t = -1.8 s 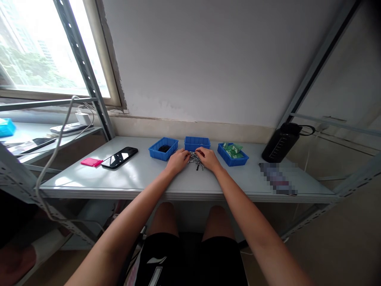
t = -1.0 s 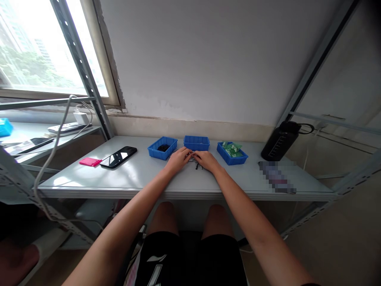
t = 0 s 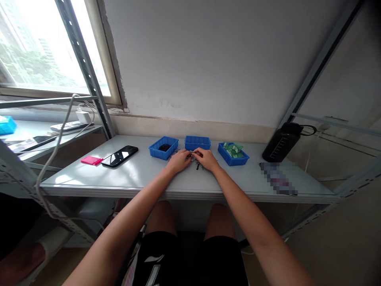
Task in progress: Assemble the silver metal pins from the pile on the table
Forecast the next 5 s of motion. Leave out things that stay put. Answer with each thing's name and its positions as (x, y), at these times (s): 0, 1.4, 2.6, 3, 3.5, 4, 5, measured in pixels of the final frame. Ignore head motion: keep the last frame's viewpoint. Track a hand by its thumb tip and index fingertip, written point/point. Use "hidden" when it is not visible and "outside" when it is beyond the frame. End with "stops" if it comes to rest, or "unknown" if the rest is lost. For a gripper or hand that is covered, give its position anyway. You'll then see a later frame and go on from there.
silver metal pin: (193, 152) (193, 150) (200, 148) (202, 147) (199, 143) hidden hidden
left hand: (191, 158)/(192, 157) (190, 152)/(191, 153) (190, 156)/(191, 155) (196, 165)/(195, 165) (190, 161)/(194, 162) (190, 157)/(192, 157) (190, 155)/(191, 155)
right hand: (193, 154)/(192, 155) (197, 151)/(195, 153) (201, 148)/(199, 149) (203, 153)/(202, 145) (198, 145)/(198, 143) (197, 154)/(193, 151) (196, 153)/(193, 154)

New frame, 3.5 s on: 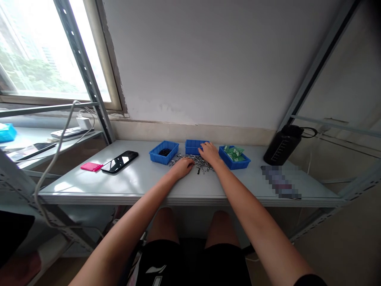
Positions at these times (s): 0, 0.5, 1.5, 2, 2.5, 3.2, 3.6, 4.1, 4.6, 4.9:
left hand: (191, 165)/(196, 165) (191, 161)/(193, 161) (192, 159)/(192, 159) (192, 160)/(193, 161) (192, 157)/(193, 157) (191, 161)/(193, 161) (192, 161)/(194, 162) (192, 157)/(193, 157) stops
right hand: (199, 149)/(199, 146) (198, 158)/(195, 155) (197, 157)/(194, 158) (197, 156)/(195, 158) (196, 159)/(194, 160) (196, 156)/(194, 157) (196, 157)/(194, 157) (197, 156)/(195, 158) (195, 159)/(193, 161) (194, 160)/(193, 159)

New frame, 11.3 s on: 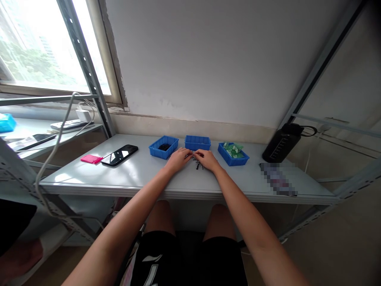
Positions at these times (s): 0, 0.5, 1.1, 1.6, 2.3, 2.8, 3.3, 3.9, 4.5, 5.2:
silver metal pin: (193, 153) (194, 151) (193, 151) (194, 152) (194, 152) (193, 152) (197, 148) (203, 145) hidden hidden
right hand: (194, 154)/(193, 156) (198, 151)/(196, 154) (195, 153)/(193, 154) (195, 154)/(193, 157) (194, 156)/(193, 158) (194, 156)/(193, 157) (200, 150)/(198, 152) (204, 151)/(203, 142) (203, 152)/(200, 152) (202, 153)/(199, 153)

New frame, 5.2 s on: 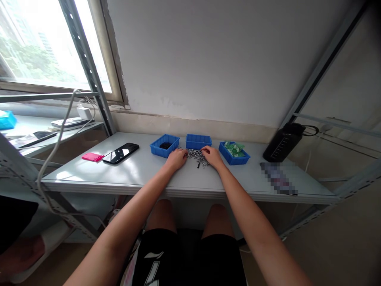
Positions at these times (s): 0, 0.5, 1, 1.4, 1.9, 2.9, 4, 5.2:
right hand: (203, 152)/(200, 152) (203, 152)/(200, 152) (203, 152)/(200, 152) (203, 152)/(200, 152) (195, 155)/(191, 155) (197, 152)/(196, 154) stops

